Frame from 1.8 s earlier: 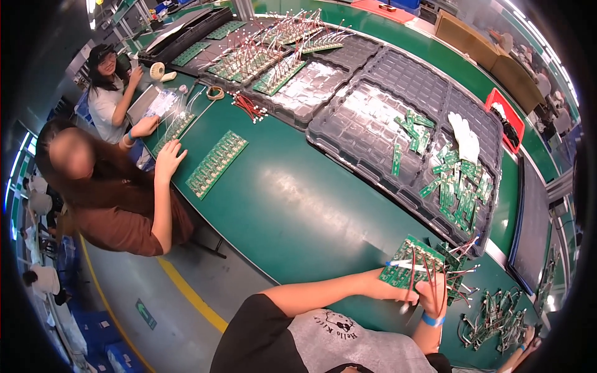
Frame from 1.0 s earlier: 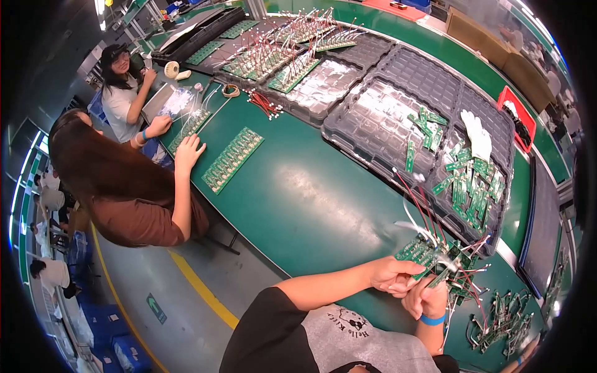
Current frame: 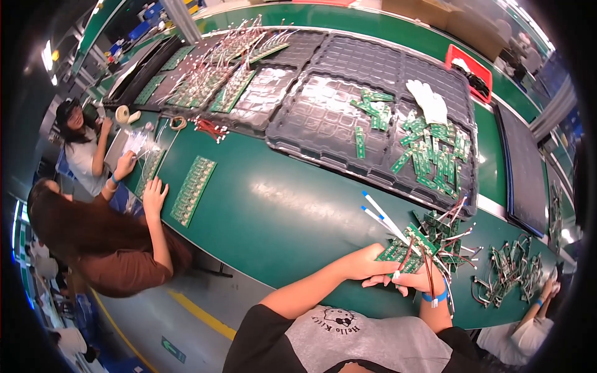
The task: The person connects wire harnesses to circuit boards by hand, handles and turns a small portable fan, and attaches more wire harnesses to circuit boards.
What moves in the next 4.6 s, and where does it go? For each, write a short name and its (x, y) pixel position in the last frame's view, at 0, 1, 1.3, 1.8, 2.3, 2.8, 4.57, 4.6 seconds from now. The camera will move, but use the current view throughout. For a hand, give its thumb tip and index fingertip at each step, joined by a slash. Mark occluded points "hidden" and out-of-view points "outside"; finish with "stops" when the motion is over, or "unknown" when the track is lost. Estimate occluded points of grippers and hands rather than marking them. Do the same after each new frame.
green circuit board panel with wires: (404, 254) (409, 268) (414, 273) (410, 273) hidden hidden hidden hidden
left hand: (400, 265)/(386, 278) (408, 285)/(389, 292) (403, 290)/(386, 302) (398, 281)/(385, 299) (395, 239)/(390, 269) (392, 268)/(380, 280) (400, 238)/(400, 218) (404, 240)/(405, 224)
right hand: (396, 282)/(390, 265) (404, 269)/(403, 246) (407, 285)/(404, 261) (404, 287)/(400, 279) (458, 244)/(435, 240) (425, 271)/(417, 270) (426, 260)/(420, 260) (425, 259)/(419, 259)

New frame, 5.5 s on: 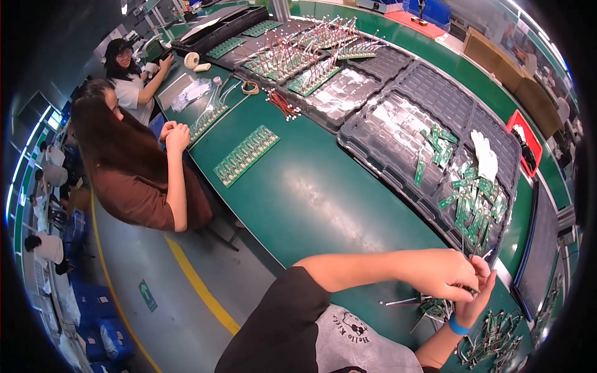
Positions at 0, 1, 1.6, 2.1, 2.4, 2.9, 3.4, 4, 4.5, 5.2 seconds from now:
narrow green circuit board: (420, 171) (420, 171) (406, 164) (461, 222) (464, 234) (456, 247) (466, 256) (473, 252) (479, 253) (486, 255)
green circuit board with wire harness: (469, 290) (457, 270) (459, 263) (468, 262) (466, 286) (460, 290) (465, 285) (447, 287) hidden hidden
left hand: (464, 297)/(468, 293) (451, 240)/(454, 236) (417, 156)/(409, 146) (470, 222)/(472, 203) (467, 239)/(473, 227) (458, 250)/(470, 238) (462, 261)/(477, 250) (464, 257)/(486, 239) (471, 261)/(496, 239) (477, 266)/(492, 248)
right hand: (495, 267)/(478, 255) (482, 269)/(469, 270) (467, 255)/(458, 250) (477, 245)/(470, 240) (479, 248)/(475, 244) (473, 249)/(468, 251) (477, 257)/(473, 265) (480, 271)/(474, 274) (484, 266)/(479, 272) (486, 267)/(480, 275)

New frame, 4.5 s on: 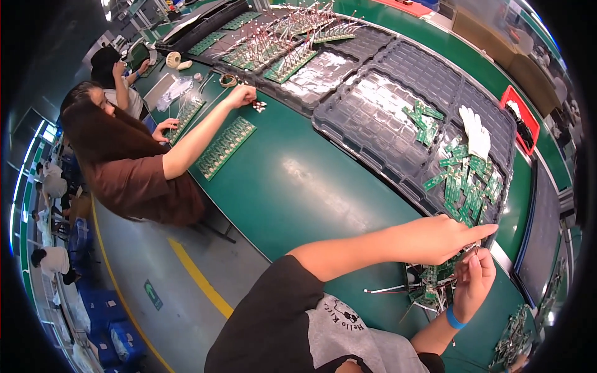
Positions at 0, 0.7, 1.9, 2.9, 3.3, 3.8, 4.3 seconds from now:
narrow green circuit board: (468, 244) (476, 245) (463, 260) hidden hidden hidden hidden
left hand: (458, 252)/(487, 227) (466, 257)/(482, 237) (456, 271)/(455, 255) (458, 272)/(458, 254) (464, 252)/(459, 242) (459, 242)/(452, 233) (464, 228)/(460, 222)
right hand: (475, 257)/(469, 263) (477, 258)/(471, 266) (480, 261)/(473, 273) (477, 267)/(478, 233) (475, 253)/(479, 231) (476, 248)/(472, 247) (470, 249)/(467, 252)

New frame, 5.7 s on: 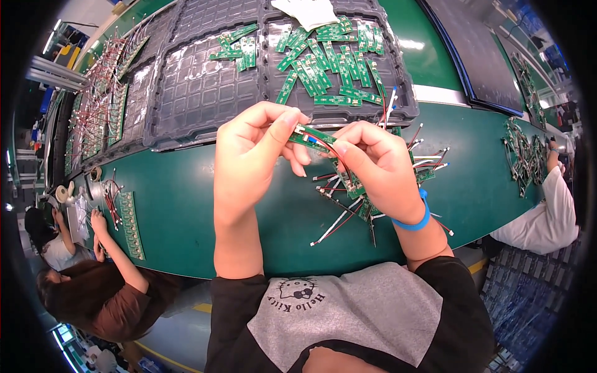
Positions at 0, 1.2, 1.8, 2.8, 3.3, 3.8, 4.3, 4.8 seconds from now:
narrow green circuit board: (312, 139) (335, 127) (501, 152) hidden hidden hidden hidden hidden
green circuit board with wire harness: (351, 185) (354, 175) (485, 183) (498, 181) stops
narrow green circuit board: (225, 55) (225, 55) (224, 56) (201, 97) (301, 159) hidden hidden hidden
green circuit board with wire harness: hidden hidden hidden (378, 159) (355, 188) hidden hidden hidden
right hand: (338, 149)/(336, 151) (357, 135)/(353, 142) (503, 158)/(499, 156) (436, 130)/(437, 129) (382, 143)/(375, 142) (389, 129)/(382, 123) (386, 126)/(387, 136) (394, 136)/(397, 145)

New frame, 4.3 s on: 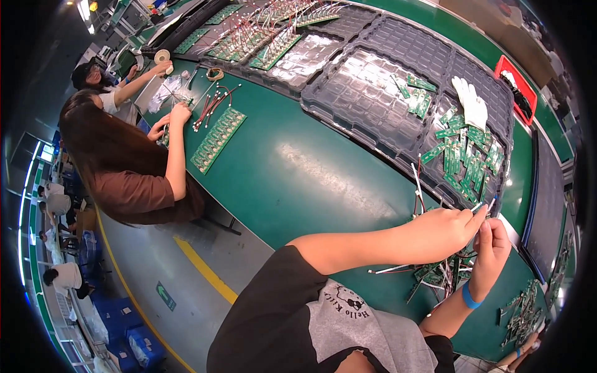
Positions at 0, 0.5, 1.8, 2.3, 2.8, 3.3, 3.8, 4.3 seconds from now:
narrow green circuit board: hidden hidden (490, 174) (498, 201) (475, 194) (474, 200) (474, 200) (490, 191)
left hand: (459, 233)/(481, 206) (463, 243)/(488, 215) (450, 177)/(469, 156) (466, 200)/(490, 180) (463, 201)/(470, 181) (463, 204)/(469, 187) (470, 208)/(478, 185) (458, 188)/(463, 166)
right hand: (485, 222)/(480, 229) (488, 230)/(484, 237) (492, 229)/(500, 213) (481, 225)/(476, 214) (511, 222)/(497, 204) (502, 224)/(496, 219) (491, 227)/(488, 227) (471, 223)/(466, 224)

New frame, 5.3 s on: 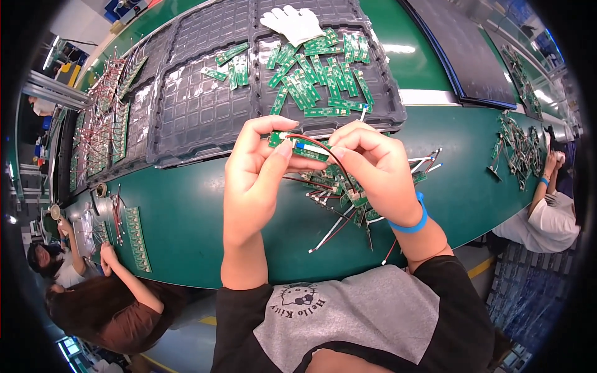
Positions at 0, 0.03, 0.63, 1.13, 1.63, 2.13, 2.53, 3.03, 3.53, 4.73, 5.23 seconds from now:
narrow green circuit board: (298, 146) (299, 147) (303, 144) (316, 135) (323, 133) (326, 131) (331, 136) (330, 139) (329, 139) (345, 130) (349, 125)
left hand: (285, 142)/(291, 124) (286, 144)/(291, 124) (292, 141)/(295, 122) (310, 144)/(301, 131) (309, 143)/(299, 132) (318, 146)/(304, 126) (314, 151)/(303, 133) (320, 155)/(310, 136) (318, 156)/(309, 138) (76, 240)/(80, 235) (73, 244)/(76, 238)
right hand: (337, 155)/(333, 159) (336, 155)/(333, 159) (337, 151)/(336, 155) (348, 144)/(350, 151) (354, 142)/(354, 148) (355, 144)/(358, 151) (359, 150)/(365, 154) (357, 151)/(367, 158) (356, 151)/(365, 157) (363, 140)/(369, 147) (367, 136)/(375, 144)

